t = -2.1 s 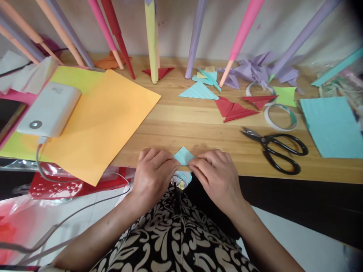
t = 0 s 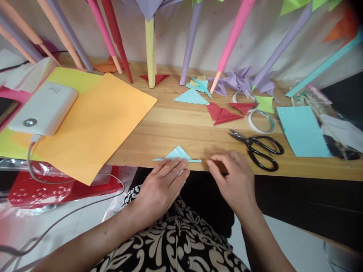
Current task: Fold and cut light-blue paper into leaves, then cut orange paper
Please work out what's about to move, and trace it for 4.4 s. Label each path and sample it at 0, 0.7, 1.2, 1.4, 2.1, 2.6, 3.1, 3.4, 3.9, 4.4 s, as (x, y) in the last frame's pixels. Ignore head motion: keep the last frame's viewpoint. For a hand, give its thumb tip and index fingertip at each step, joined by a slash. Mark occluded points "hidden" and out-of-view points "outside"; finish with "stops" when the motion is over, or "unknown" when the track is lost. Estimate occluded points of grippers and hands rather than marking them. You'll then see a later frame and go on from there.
light-blue pleated paper leaf: (178, 154) (178, 154) (178, 164) (180, 178) (178, 165) (179, 168) (178, 165) (177, 166) (177, 168) (182, 149)
left hand: (182, 182)/(189, 174) (164, 176)/(173, 169) (172, 170)/(174, 172) (175, 173)/(173, 178) (170, 156)/(172, 161) (170, 162)/(175, 162) (160, 164)/(169, 162) (156, 163)/(166, 163) (173, 165)/(176, 162) (173, 153)/(176, 157)
right hand: (208, 161)/(209, 160) (188, 169)/(184, 161) (186, 170)/(186, 171) (190, 175)/(190, 178) (188, 159)/(184, 160) (193, 165)/(180, 160) (211, 160)/(199, 153) (183, 158)/(185, 161) (184, 163)/(185, 166) (195, 156)/(188, 155)

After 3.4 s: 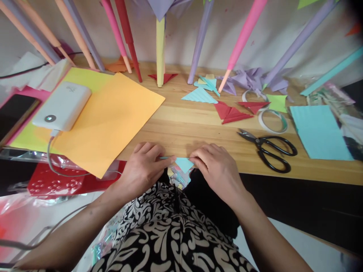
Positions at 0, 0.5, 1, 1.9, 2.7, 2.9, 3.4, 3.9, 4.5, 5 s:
light-blue pleated paper leaf: (184, 164) (184, 165) (190, 147) (187, 155) (186, 156) (186, 156) (185, 156) (185, 155) (186, 161) (186, 160)
left hand: (163, 161)/(173, 160) (180, 163)/(183, 160) (181, 151)/(184, 154) (184, 156)/(181, 161) (184, 188)/(197, 182) (182, 181)/(194, 171) (184, 181)/(193, 178) (174, 178)/(184, 170) (179, 170)/(184, 165) (183, 154)/(180, 159)
right hand: (190, 157)/(192, 160) (191, 161)/(192, 164) (203, 154)/(196, 153) (192, 158)/(195, 165) (194, 159)/(197, 164) (194, 159)/(196, 164) (204, 166)/(191, 157) (202, 164)/(187, 156) (194, 169)/(189, 167) (194, 157)/(191, 158)

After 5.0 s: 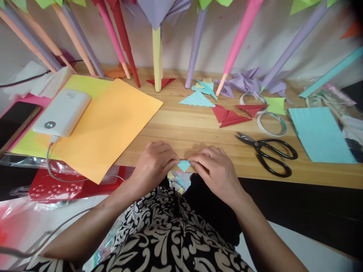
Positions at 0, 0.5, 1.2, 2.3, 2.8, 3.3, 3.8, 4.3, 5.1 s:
light-blue pleated paper leaf: (184, 165) (183, 163) (184, 164) (184, 163) (178, 166) (186, 145) (193, 147) (193, 135) (194, 131)
left hand: (180, 159)/(178, 163) (175, 156)/(181, 159) (185, 156)/(179, 161) (170, 161)/(178, 161) (167, 158)/(173, 151) (185, 139)/(186, 142) (191, 139)/(187, 148) (186, 133)/(186, 140) (162, 127)/(164, 141)
right hand: (192, 161)/(189, 162) (196, 160)/(187, 159) (191, 160)/(188, 160) (194, 161)/(192, 157) (186, 159)/(186, 164) (192, 142)/(186, 141) (204, 142)/(203, 151) (204, 134)/(199, 126) (206, 129)/(204, 137)

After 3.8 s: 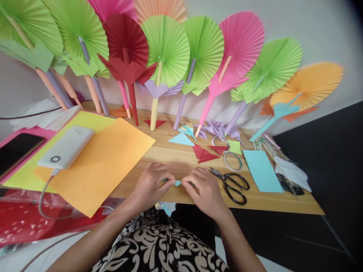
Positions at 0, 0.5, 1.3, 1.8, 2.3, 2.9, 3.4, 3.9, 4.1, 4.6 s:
light-blue pleated paper leaf: (177, 183) (177, 174) (178, 169) (174, 175) (179, 168) (177, 169) (177, 169) (177, 169) (177, 168) (186, 168)
left hand: (176, 177)/(173, 183) (172, 171)/(172, 177) (156, 167)/(156, 176) (173, 180)/(171, 188) (176, 171)/(174, 179) (176, 173)/(170, 183) (176, 174)/(170, 184) (174, 174)/(169, 183) (173, 173)/(170, 181) (174, 176)/(173, 181)
right hand: (184, 179)/(184, 186) (184, 174)/(181, 168) (186, 169)/(185, 175) (181, 177)/(177, 181) (176, 174)/(177, 178) (179, 169)/(180, 175) (181, 167)/(181, 170) (203, 159)/(198, 161) (179, 171)/(179, 179) (186, 171)/(187, 177)

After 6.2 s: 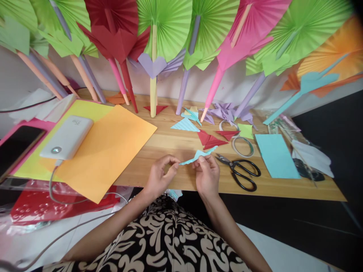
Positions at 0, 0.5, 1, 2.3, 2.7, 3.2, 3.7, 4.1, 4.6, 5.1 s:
light-blue pleated paper leaf: (199, 155) (196, 156) (194, 156) (186, 161) (188, 162) (187, 164) (181, 158) (182, 160) (201, 153) (200, 154)
left hand: (178, 163)/(179, 166) (178, 166)/(179, 171) (181, 166)/(181, 170) (180, 167)/(177, 173) (180, 168)/(175, 175) (179, 169)/(176, 176) (178, 164)/(172, 171) (179, 165)/(173, 172) (178, 166)/(175, 173) (177, 163)/(178, 166)
right hand: (199, 156)/(201, 163) (197, 157)/(198, 164) (195, 157)/(196, 164) (189, 160)/(190, 165) (192, 159)/(193, 162) (200, 155)/(200, 157) (183, 161)/(181, 166) (181, 163)/(183, 170) (202, 155)/(202, 162) (200, 155)/(201, 162)

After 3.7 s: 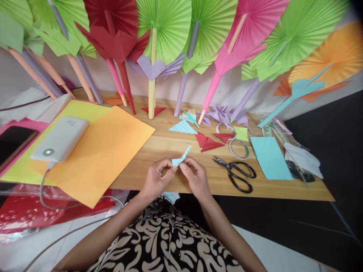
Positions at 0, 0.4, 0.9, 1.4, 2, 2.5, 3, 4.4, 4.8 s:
light-blue pleated paper leaf: (179, 160) (180, 162) (199, 156) (198, 156) (197, 157) (195, 157) (191, 158) (184, 165) (181, 160)
left hand: (176, 167)/(171, 173) (177, 168)/(171, 174) (176, 169)/(173, 175) (175, 165)/(176, 168) (177, 168)/(176, 173) (178, 168)/(178, 172) (178, 167)/(177, 173) (177, 170)/(171, 177) (176, 166)/(172, 175)
right hand: (181, 164)/(179, 168) (179, 165)/(181, 172) (200, 157)/(200, 165) (198, 157)/(199, 164) (197, 158)/(198, 165) (195, 158)/(196, 166) (190, 160)/(192, 166) (202, 156)/(199, 160) (179, 165)/(180, 170)

